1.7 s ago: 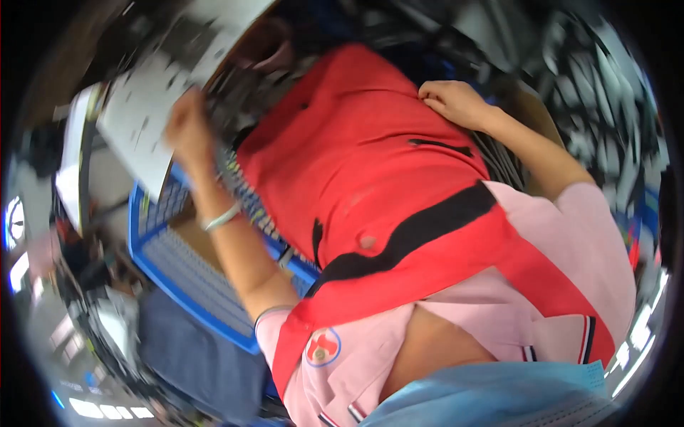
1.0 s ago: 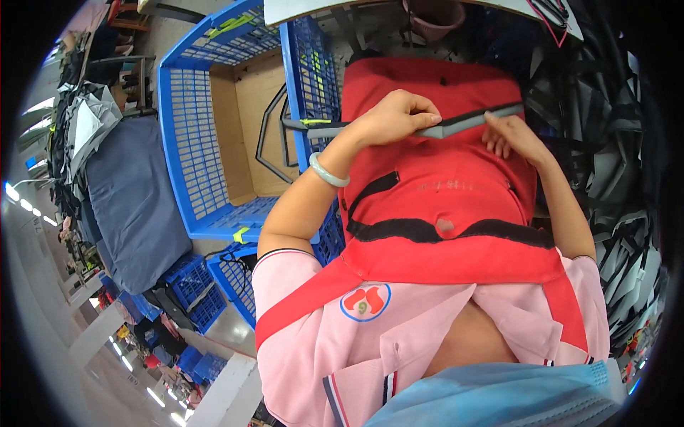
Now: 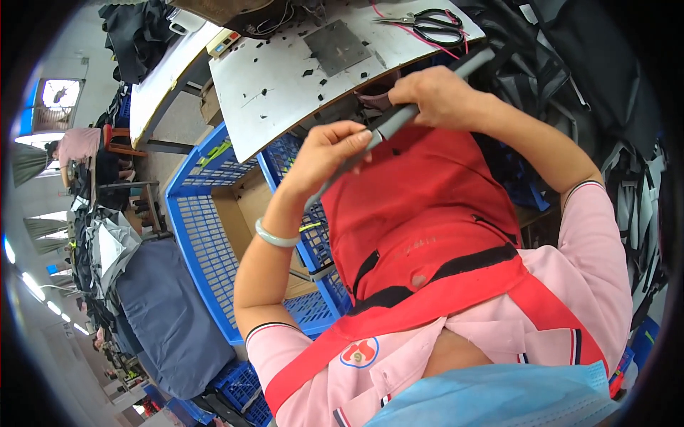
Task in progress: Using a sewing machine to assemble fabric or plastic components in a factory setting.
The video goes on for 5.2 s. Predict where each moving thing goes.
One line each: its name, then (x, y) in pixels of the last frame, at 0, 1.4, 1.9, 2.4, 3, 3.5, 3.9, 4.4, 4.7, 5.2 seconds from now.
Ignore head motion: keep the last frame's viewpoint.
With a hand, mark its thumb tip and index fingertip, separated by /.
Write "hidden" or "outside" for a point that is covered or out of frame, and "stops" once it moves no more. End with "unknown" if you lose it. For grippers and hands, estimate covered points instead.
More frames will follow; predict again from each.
long grey fabric strip: (376, 137) (311, 31) (390, 62) (343, 66) (324, 32) (293, 62) (281, 137) (289, 122) (305, 104) (308, 111)
black scissors with pink cord: (422, 23) (422, 23) (422, 23) (422, 23) (422, 23) (422, 23) (422, 23) (422, 23) (425, 22) (409, 65)
bunch of cut grey strips: hidden hidden (346, 138) (379, 53) (358, 20) (444, 91) (492, 151) hidden hidden hidden
left hand: (369, 135)/(373, 142) (304, 28)/(307, 30) (361, 52)/(362, 57) (341, 72)/(340, 72) (324, 35)/(323, 36) (301, 31)/(305, 30) (294, 81)/(298, 82) (290, 86)/(294, 86) (302, 82)/(306, 82) (311, 86)/(315, 85)
right hand: (408, 121)/(403, 106) (356, 15)/(355, 2) (355, 132)/(349, 122) (383, 76)/(380, 44) (367, 39)/(361, 8) (362, 22)/outside (490, 162)/(483, 147) (477, 165)/(472, 157) (441, 27)/(438, 21) (410, 83)/(409, 68)

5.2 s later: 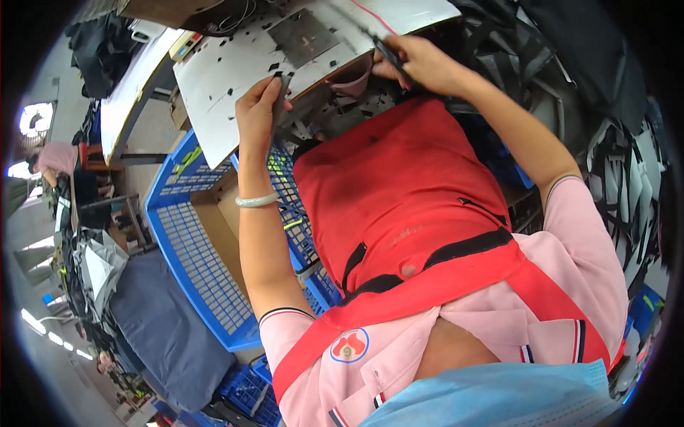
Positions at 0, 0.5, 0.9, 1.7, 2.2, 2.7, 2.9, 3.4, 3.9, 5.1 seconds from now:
long grey fabric strip: (278, 107) (303, 102) (302, 101) (205, 118) (356, 121) (357, 129) (354, 138) (353, 168) (357, 129) (291, 17)
black scissors with pink cord: (383, 49) (358, 91) (372, 72) (377, 1) (401, 2) stops
left hand: (279, 80)/(283, 78) (309, 83)/(312, 79) (304, 79)/(306, 77) (282, 17)/(278, 16) (368, 85)/(366, 81) (324, 140)/(329, 157) (324, 148)/(325, 161) (349, 165)/(353, 168) (343, 128)/(342, 130) (282, 20)/(285, 20)
right hand: (384, 68)/(382, 53) (365, 124)/(369, 89) (378, 82)/(380, 74) (392, 6)/(381, 0) (333, 134)/(332, 140) (399, 89)/(385, 105) (403, 105)/(392, 128) (369, 181)/(348, 149) (382, 120)/(367, 108) (324, 7)/outside

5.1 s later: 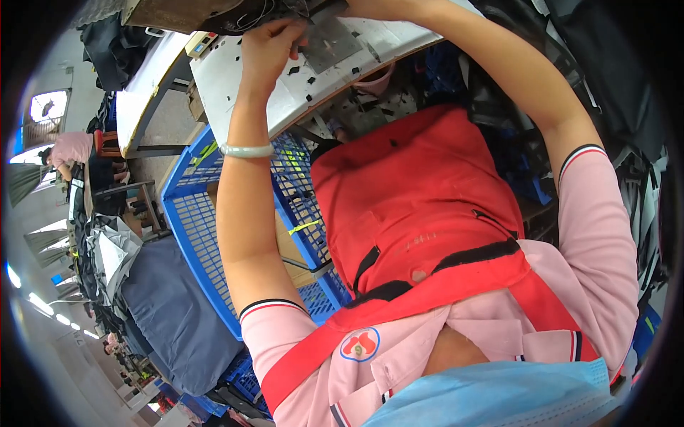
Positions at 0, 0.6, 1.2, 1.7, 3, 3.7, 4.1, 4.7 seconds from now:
long grey fabric strip: (312, 19) (366, 65) (334, 60) (311, 25) (338, 66) (310, 19) (281, 102) (319, 120)
bunch of cut grey strips: hidden (399, 98) (378, 27) hidden (390, 38) hidden hidden (389, 50)
left hand: (302, 23)/(306, 23) (364, 39)/(364, 42) (320, 64)/(317, 63) (306, 33)/(303, 32) (325, 74)/(331, 79) (302, 25)/(302, 27) (283, 38)/(283, 36) (339, 93)/(344, 99)
right hand: (346, 10)/outside (347, 147)/(350, 141) (364, 60)/(366, 18) (347, 28)/outside (391, 56)/(380, 21) (367, 16)/outside (378, 33)/(366, 5) (391, 74)/(370, 39)

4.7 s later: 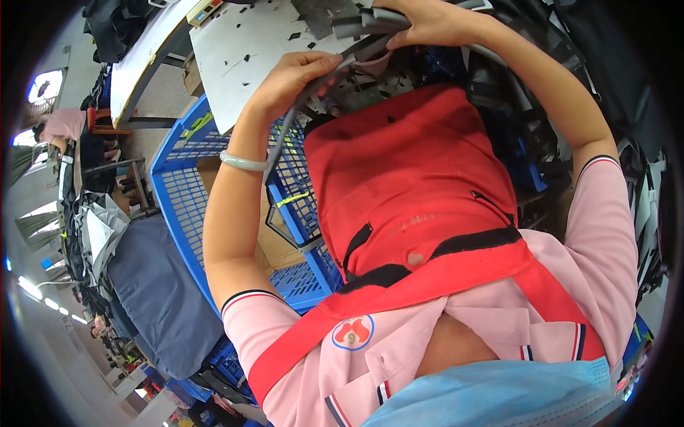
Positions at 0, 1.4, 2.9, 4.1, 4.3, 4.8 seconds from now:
long grey fabric strip: (315, 85) outside outside (303, 120) (348, 41) outside
bunch of cut grey strips: (390, 21) outside outside (385, 41) (473, 37) (473, 13)
left hand: (337, 59)/(342, 67) outside (308, 2)/(306, 4) (326, 76)/(333, 85) (327, 41)/(333, 48) (314, 0)/(315, 3)
right hand: (391, 43)/(372, 11) outside outside (395, 59)/(389, 36) (420, 23)/(406, 3) outside

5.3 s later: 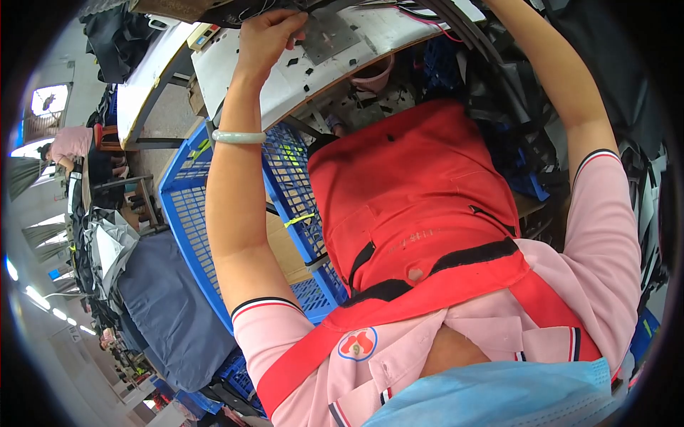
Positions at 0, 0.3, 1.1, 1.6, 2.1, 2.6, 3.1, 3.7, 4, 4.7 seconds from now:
long grey fabric strip: (312, 11) (221, 109) (269, 67) (256, 116) (233, 135) (356, 177) (337, 245) (391, 188) (379, 170) (317, 24)
bunch of cut grey strips: (460, 23) (456, 22) (450, 59) (549, 236) (528, 255) hidden hidden hidden hidden hidden
left hand: (302, 17)/(304, 18) (296, 13)/(300, 14) (269, 61)/(274, 60) (263, 82)/(262, 76) (269, 76)/(268, 72) (465, 135)/(468, 129) (404, 192)/(401, 195) (384, 186)/(384, 201) (361, 170)/(367, 176) (312, 29)/(308, 30)
right hand: outside outside (437, 55)/(432, 36) (544, 233)/(538, 220) (513, 234)/(515, 225) (411, 177)/(402, 137) (436, 161)/(432, 161) (415, 190)/(392, 168) (408, 150)/(398, 142) (364, 15)/(360, 3)

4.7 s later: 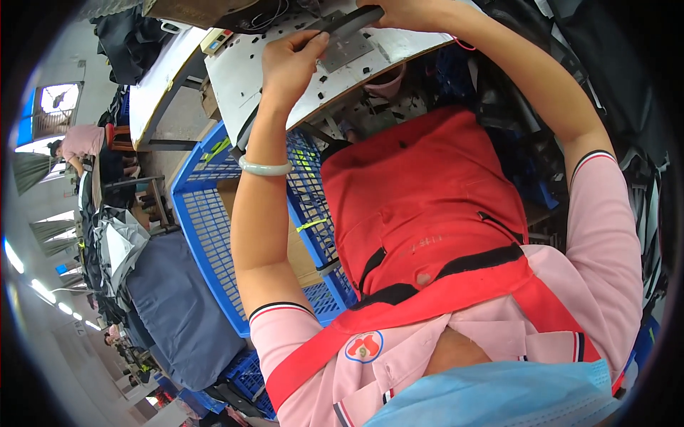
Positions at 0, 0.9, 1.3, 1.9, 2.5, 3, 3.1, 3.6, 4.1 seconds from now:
long grey fabric strip: (331, 32) (295, 110) (402, 55) (324, 37) (317, 22) (321, 62) (322, 56) (295, 90) (301, 155)
bunch of cut grey strips: hidden (369, 26) (348, 126) (365, 21) (368, 34) (370, 45) (375, 34) (364, 71) (352, 109)
left hand: (327, 38)/(323, 38) (307, 41)/(306, 38) (355, 47)/(360, 57) (323, 42)/(320, 42) (305, 26)/(310, 28) (320, 53)/(313, 53) (318, 49)/(311, 45) (310, 24)/(307, 29) (351, 70)/(351, 75)
right hand: (377, 24)/(373, 12) (372, 38)/(364, 22) (366, 119)/(357, 111) (381, 35)/(379, 14) (366, 16)/outside (392, 51)/(386, 34) (388, 43)/(387, 25) (377, 21)/(375, 3) (372, 106)/(355, 95)

